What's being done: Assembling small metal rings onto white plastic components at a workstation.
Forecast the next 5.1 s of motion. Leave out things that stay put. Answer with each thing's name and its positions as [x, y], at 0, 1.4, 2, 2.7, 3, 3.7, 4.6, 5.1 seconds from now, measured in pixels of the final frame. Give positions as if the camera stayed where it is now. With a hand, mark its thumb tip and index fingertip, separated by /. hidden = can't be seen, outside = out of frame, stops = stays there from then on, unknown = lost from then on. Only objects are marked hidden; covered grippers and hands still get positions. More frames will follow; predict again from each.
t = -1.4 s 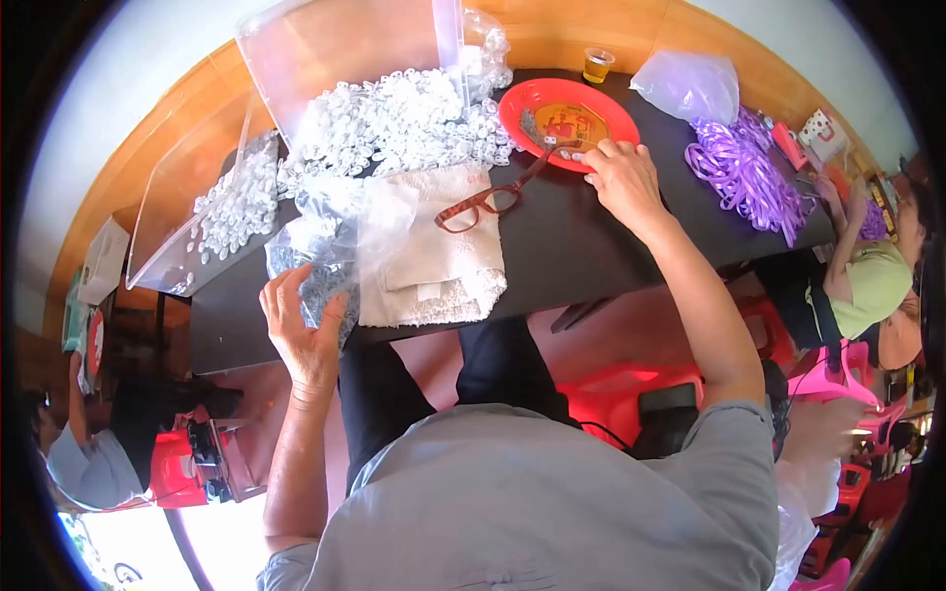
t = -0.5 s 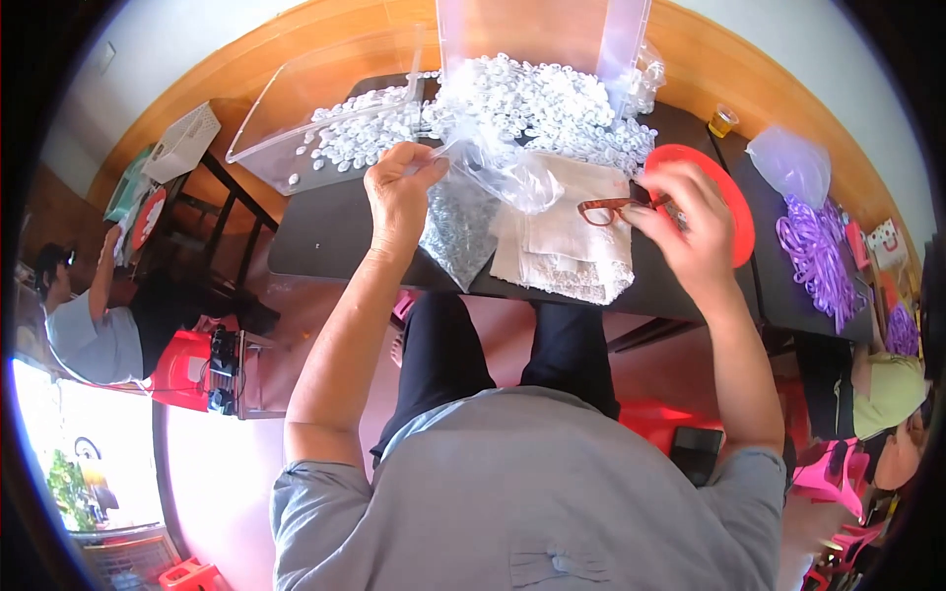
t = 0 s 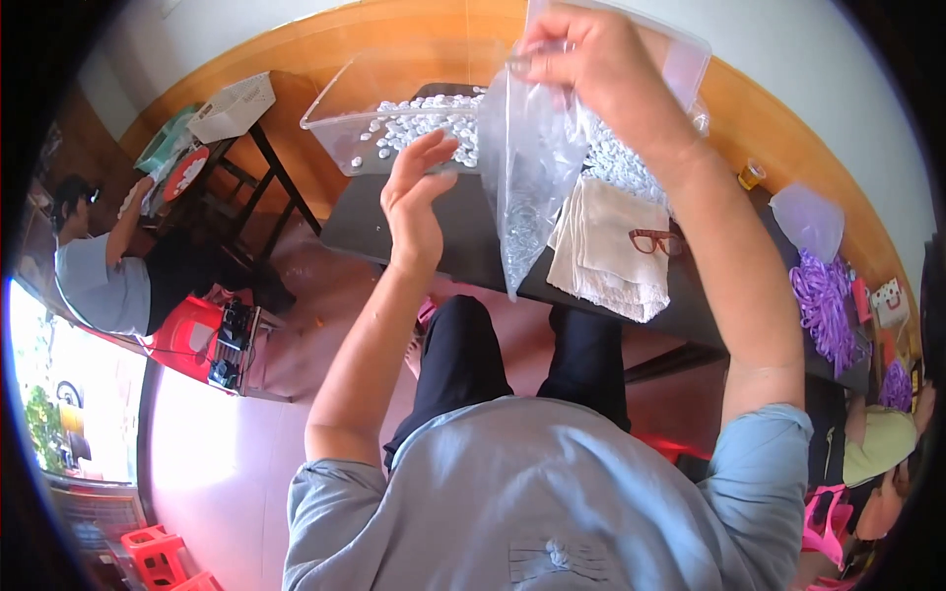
clear plastic bag for metal rings: [528, 170] [728, 119] [730, 128] [721, 103] [729, 121] [724, 169] [733, 168] [747, 169]
left hand: [456, 181]/[447, 141] [690, 109]/[696, 109] [686, 109]/[709, 131] [682, 191]/[692, 161] [681, 92]/[699, 96] [728, 144]/[731, 125] [752, 135]/[752, 130] [779, 137]/[775, 136]
right hand: [522, 69]/[518, 64] [820, 130]/[815, 108] [801, 142]/[798, 119] [744, 3]/[758, 18] [792, 69]/[799, 84] [769, 211]/[764, 213] [754, 218]/[748, 222] [753, 219]/[749, 225]

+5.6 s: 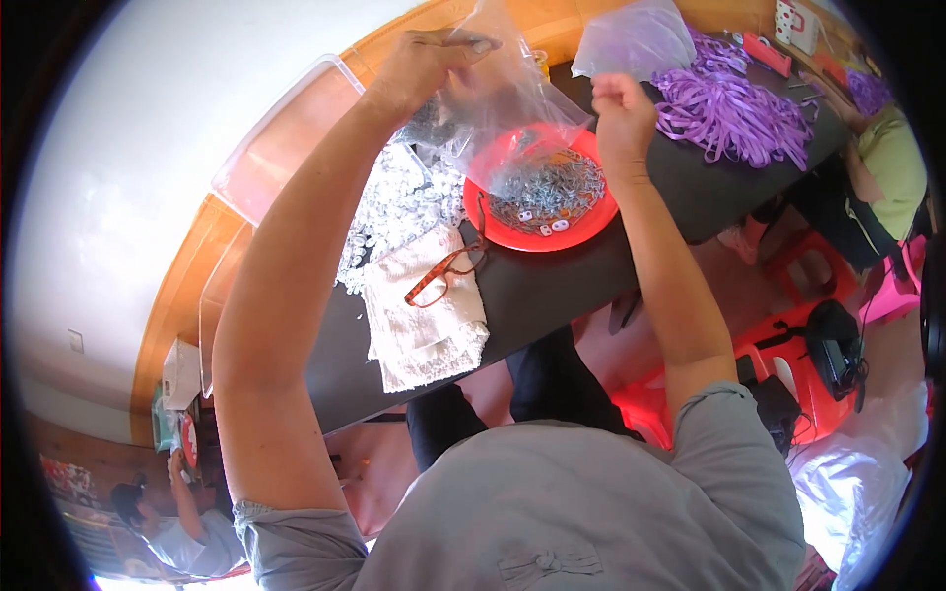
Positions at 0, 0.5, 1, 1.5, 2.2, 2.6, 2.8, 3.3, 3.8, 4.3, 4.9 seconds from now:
clear plastic bag for metal rings: [495, 100] [515, 111] [561, 107] [548, 112] [544, 85] [535, 85] [528, 84] [528, 99] [499, 116] [469, 101] [462, 92]
left hand: [484, 48]/[495, 45] [507, 80]/[509, 48] [506, 148]/[479, 119] [522, 147]/[510, 127] [456, 90]/[462, 89] [434, 68]/[437, 72] [422, 63]/[428, 69] [426, 59]/[425, 72] [457, 82]/[456, 77] [405, 74]/[406, 75] [392, 75]/[392, 80]
right hand: [598, 92]/[596, 85] [529, 19]/[532, 22] [560, 27]/[560, 31] [524, 32]/[529, 39] [575, 7]/[581, 18] [583, 3]/[589, 13] [579, 3]/[584, 12] [566, 2]/[575, 13] [495, 47]/[494, 40] [568, 119]/[569, 119] [568, 86]/[568, 87]

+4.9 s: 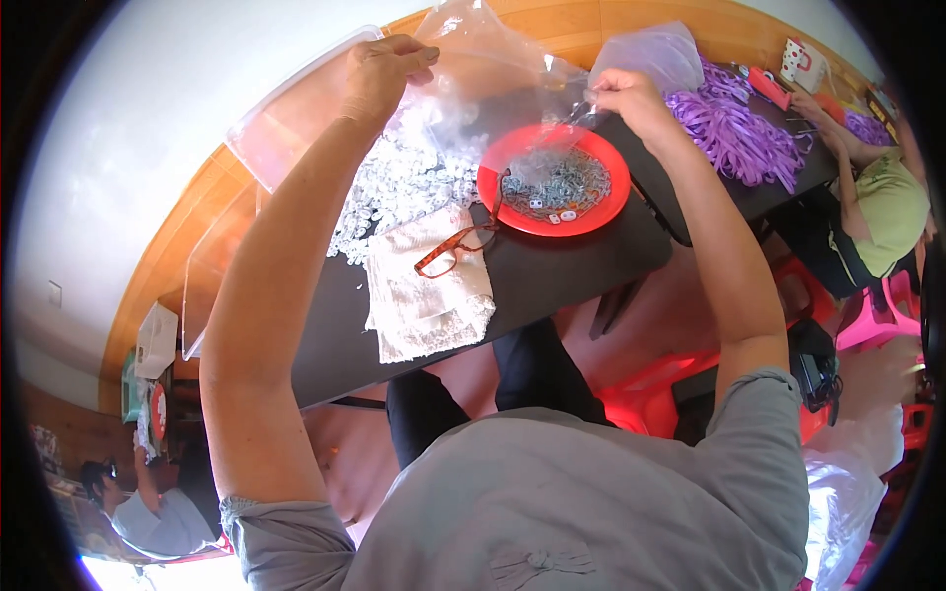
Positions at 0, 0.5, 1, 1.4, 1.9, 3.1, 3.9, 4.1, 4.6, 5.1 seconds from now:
clear plastic bag for metal rings: [495, 81] [494, 79] [546, 75] [572, 72] [600, 95] [525, 91] [538, 114] [539, 113] [543, 121] [599, 126]
left hand: [437, 52]/[434, 58] [439, 42]/[438, 45] [504, 18]/[495, 29] [516, 70]/[491, 34] [459, 23]/[490, 60] [474, 150]/[467, 153] [488, 181]/[483, 177] [487, 179]/[485, 168] [472, 166]/[469, 166] [446, 260]/[435, 254]
right hand: [589, 91]/[589, 93] [591, 101]/[590, 105] [588, 60]/[585, 46] [640, 32]/[630, 30] [670, 57]/[672, 55] [556, 72]/[557, 64] [585, 116]/[581, 92] [593, 112]/[587, 97] [612, 138]/[586, 128] [541, 179]/[528, 158]

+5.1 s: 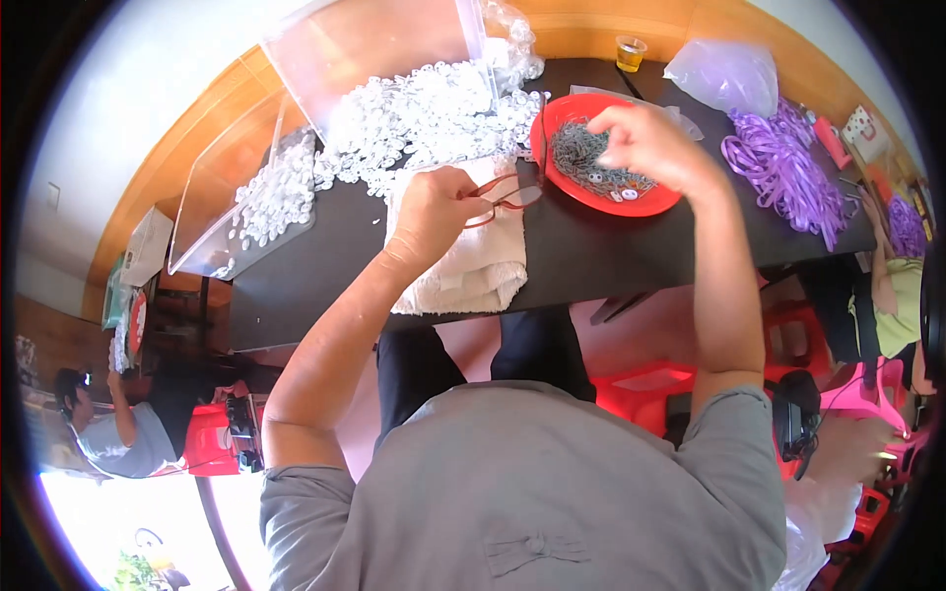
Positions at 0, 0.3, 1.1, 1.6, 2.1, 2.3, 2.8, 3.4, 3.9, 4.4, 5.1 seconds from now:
red-brown eyeglasses: [500, 199] [483, 272] [381, 522] [359, 526] [358, 517] [380, 547] hidden hidden hidden hidden hidden
left hand: [484, 211]/[473, 202] [459, 273]/[451, 264] [350, 562]/[330, 526] outside/[273, 555] outside/[258, 542] outside/[245, 576] outside [467, 378]/[469, 372] [535, 284]/[536, 286] [488, 289]/[496, 284] [422, 291]/[430, 270]
right hand: [608, 155]/[598, 129] [533, 223]/[525, 193] [496, 500]/[510, 476] outside outside outside [705, 509]/[710, 497] [529, 372]/[532, 358] [544, 358]/[545, 346] [553, 327]/[550, 320] [505, 286]/[495, 276]

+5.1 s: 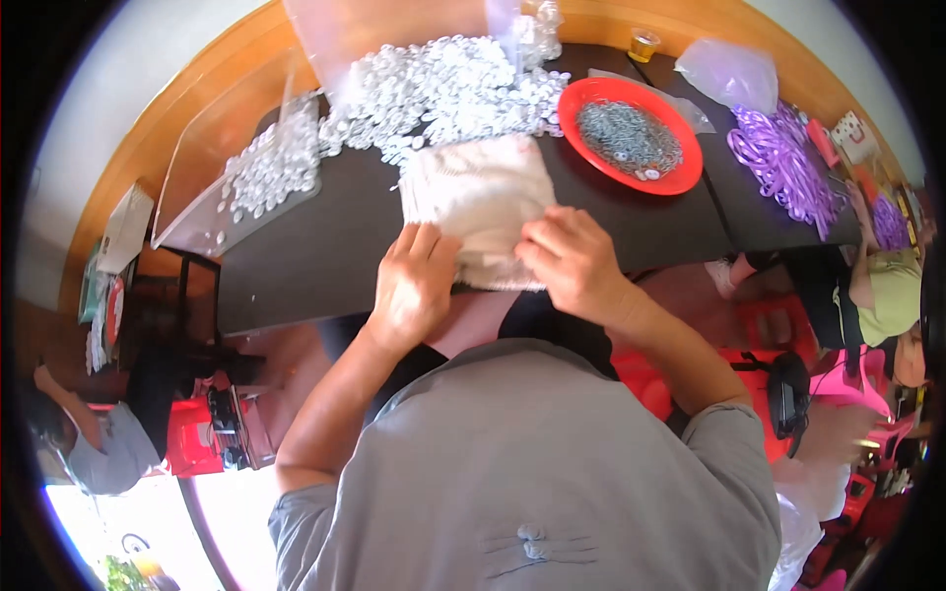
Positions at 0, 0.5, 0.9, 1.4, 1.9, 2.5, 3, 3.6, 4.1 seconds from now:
red plastic plate: [630, 136] [630, 136] [627, 136] [590, 136] [583, 128] stops
folded white towel: [479, 210] [474, 234] [454, 237] [440, 246] [440, 242] [445, 251] stops
left hand: [444, 267]/[455, 243] [465, 225]/[458, 192] [473, 245]/[483, 192] [460, 268]/[480, 211] [490, 275]/[487, 212] [476, 279]/[468, 238] [477, 278]/[467, 237] [475, 278]/[465, 238] [469, 279]/[460, 241]
right hand: [536, 261]/[528, 250] [551, 215]/[551, 193] [613, 189]/[616, 179] [604, 201]/[595, 184] [544, 169]/[540, 154] [468, 154]/[469, 152] [464, 155]/[467, 152] [459, 158]/[462, 153] [463, 150]/[465, 147]

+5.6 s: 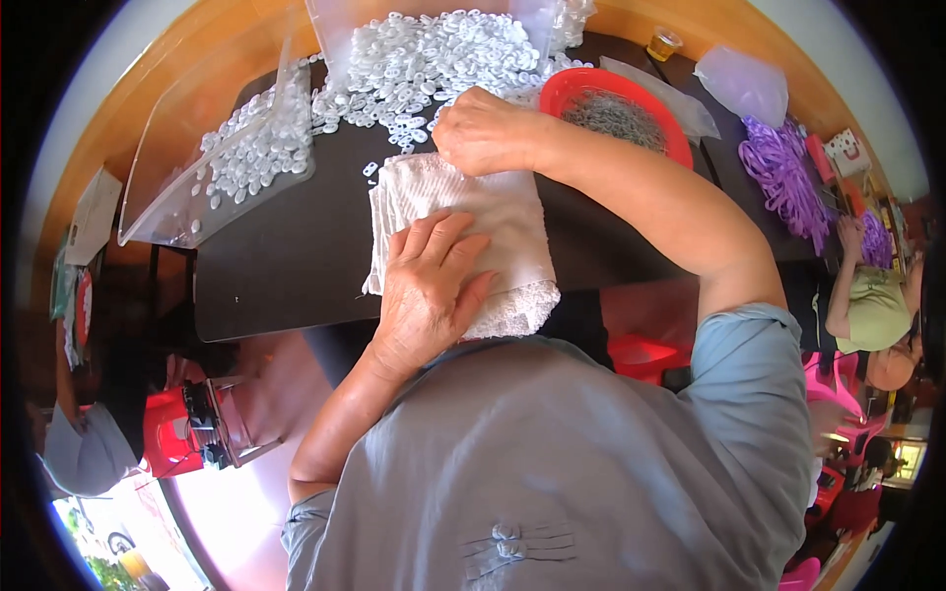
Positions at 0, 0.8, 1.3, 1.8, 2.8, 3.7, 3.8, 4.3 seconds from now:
red plastic plate: [615, 124] [615, 124] [615, 124] [615, 124] [615, 124] [620, 149] [622, 151] [648, 164]
folded white towel: [464, 245] [464, 245] [464, 245] [464, 245] [329, 260] [336, 206] stops
left hand: [487, 280]/[481, 241] [433, 190]/[445, 203] [438, 193]/[451, 199] [438, 178]/[456, 181] [284, 281]/[297, 271] [556, 144]/[550, 91] [568, 145]/[561, 89] [596, 156]/[579, 103]
right hand: [457, 150]/[466, 146] [466, 203]/[465, 190] [472, 208]/[472, 193] [476, 178]/[466, 169] [563, 129]/[567, 127] [684, 118]/[686, 117] [680, 117]/[684, 118] [697, 125]/[701, 128]

